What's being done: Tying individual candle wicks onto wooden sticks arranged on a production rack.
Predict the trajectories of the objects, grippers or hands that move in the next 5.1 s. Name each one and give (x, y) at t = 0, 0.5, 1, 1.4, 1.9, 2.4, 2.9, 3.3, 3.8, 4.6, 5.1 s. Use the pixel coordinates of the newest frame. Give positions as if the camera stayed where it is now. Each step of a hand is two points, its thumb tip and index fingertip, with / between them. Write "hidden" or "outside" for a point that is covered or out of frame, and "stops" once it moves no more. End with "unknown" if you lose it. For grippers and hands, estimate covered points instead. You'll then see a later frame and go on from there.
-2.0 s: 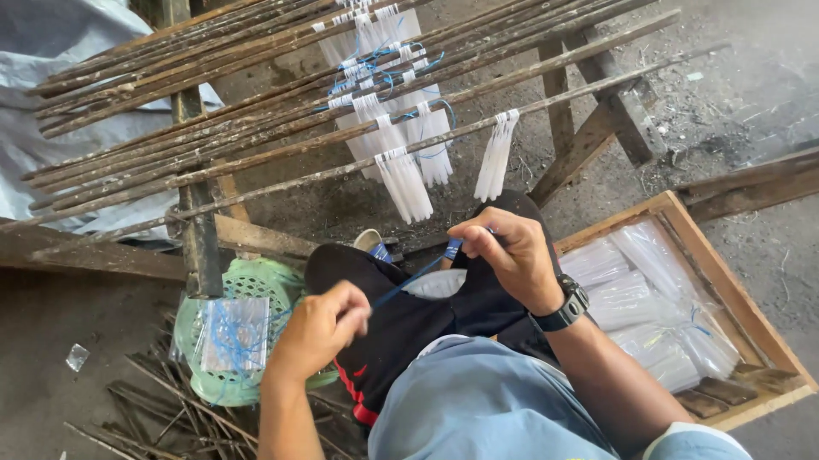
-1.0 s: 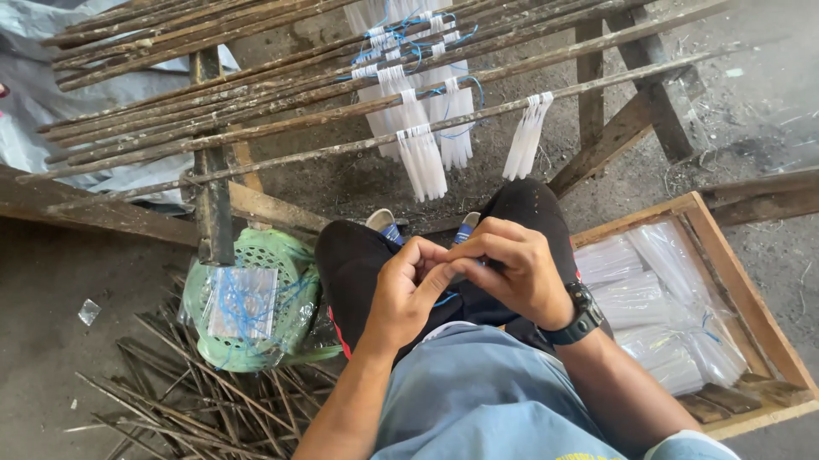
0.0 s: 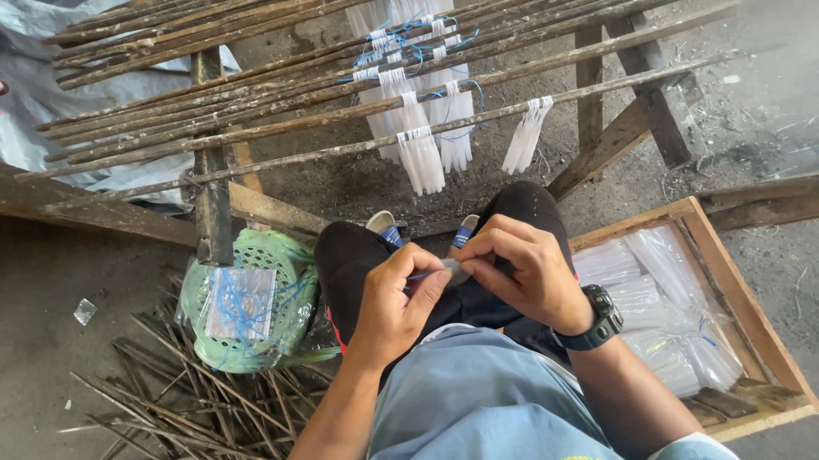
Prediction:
blue plastic string: (422, 273) (449, 264) hidden hidden hidden hidden hidden hidden hidden (328, 201) hidden
left hand: (447, 269)/(444, 271) (447, 274)/(442, 278) (438, 274)/(438, 277) (411, 263)/(412, 266) (337, 173)/(340, 178) (319, 125)/(317, 125) (323, 126)/(321, 127) (323, 125)/(324, 127) (315, 116)/(318, 131) (334, 127)/(332, 129) (400, 138)/(393, 140)
right hand: (459, 261)/(461, 259) (462, 263)/(459, 263) (458, 254)/(460, 258) (466, 227)/(462, 227) (416, 127)/(412, 126) (426, 139)/(416, 134) (391, 149)/(437, 149) (414, 139)/(433, 144) (422, 126)/(436, 135) (417, 137)/(430, 135) (421, 128)/(434, 129)

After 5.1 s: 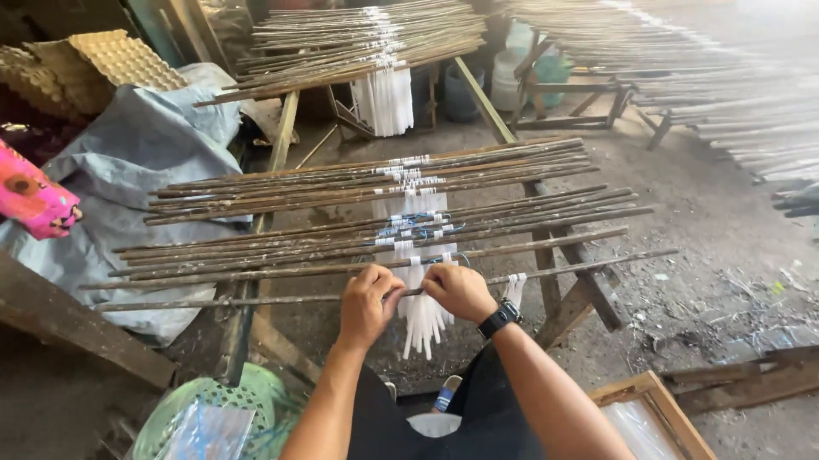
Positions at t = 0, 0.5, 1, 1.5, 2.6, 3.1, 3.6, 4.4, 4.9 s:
blue plastic string: hidden hidden hidden hidden hidden (399, 303) (391, 317) (431, 280) (443, 282)
large bunch of white candles: (424, 321) (423, 324) (426, 320) (424, 325) (423, 329) (425, 320) (433, 316) (407, 299) (407, 299)
left hand: (407, 289)/(401, 290) (412, 293)/(404, 293) (422, 296)/(412, 294) (423, 299)/(415, 296) (424, 302)/(414, 297) (407, 321)/(388, 315) (379, 331)/(386, 332) (439, 276)/(433, 275) (449, 279)/(444, 277)
right hand: (421, 284)/(430, 287) (420, 285)/(430, 289) (424, 284)/(431, 287) (434, 296)/(429, 289) (433, 287)/(436, 284) (437, 283)/(440, 283) (440, 280)/(443, 284) (449, 277)/(456, 282) (460, 272)/(463, 282)

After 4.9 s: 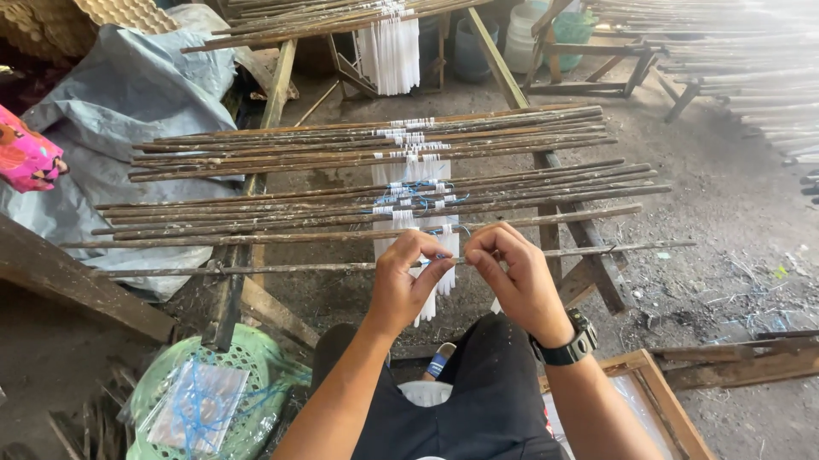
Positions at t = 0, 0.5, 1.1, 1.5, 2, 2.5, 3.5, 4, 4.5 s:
blue plastic string: (450, 261) (449, 264) (452, 269) (455, 273) (430, 289) (439, 299) stops
left hand: (456, 257)/(451, 255) (462, 260)/(461, 258) (467, 267)/(466, 265) (454, 275)/(451, 277) (447, 307)/(445, 310) (453, 321)/(448, 323) (446, 326)/(439, 329) (431, 321)/(428, 327) (436, 307)/(437, 290)
right hand: (470, 251)/(472, 261) (470, 252)/(473, 264) (468, 258)/(475, 266) (484, 269)/(473, 265) (453, 313)/(435, 321) (448, 300)/(442, 315) (449, 318)/(449, 336) (441, 328)/(439, 321) (438, 308)/(441, 307)

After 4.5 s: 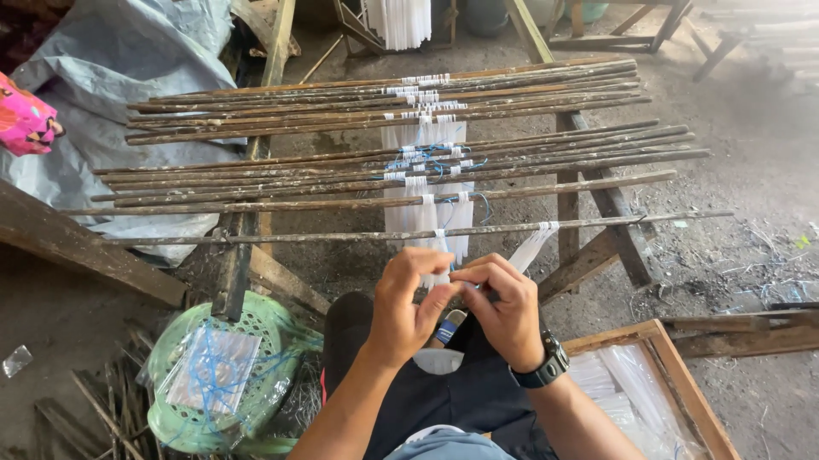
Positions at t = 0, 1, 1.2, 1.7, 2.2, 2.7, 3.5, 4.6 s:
blue plastic string: (449, 271) (461, 263) (445, 248) (434, 237) (435, 238) (439, 250) (471, 271) (467, 260)
left hand: (452, 281)/(453, 263) (456, 265)/(454, 272) (447, 259)/(447, 266) (476, 268)/(474, 272) (485, 277)/(483, 274) (461, 296)/(457, 299) (474, 255)/(471, 255) (458, 244)/(460, 256)
right hand: (453, 281)/(456, 280) (483, 266)/(479, 263) (480, 269)/(479, 265) (492, 267)/(485, 266) (495, 271)/(492, 275) (479, 286)/(470, 300) (476, 269)/(475, 279) (467, 251)/(472, 250)

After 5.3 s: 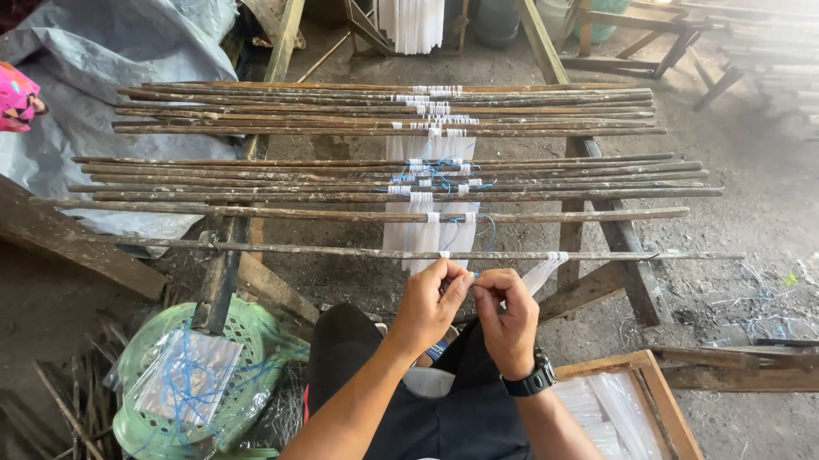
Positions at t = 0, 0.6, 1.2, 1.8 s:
blue plastic string: (471, 281) (471, 295) (460, 286) (447, 294)
left hand: (467, 275)/(467, 286) (475, 310)/(482, 293) (476, 321)/(480, 325) (459, 373)/(455, 377)
right hand: (476, 284)/(478, 285) (495, 300)/(494, 303) (488, 317)/(469, 298) (481, 313)/(476, 304)

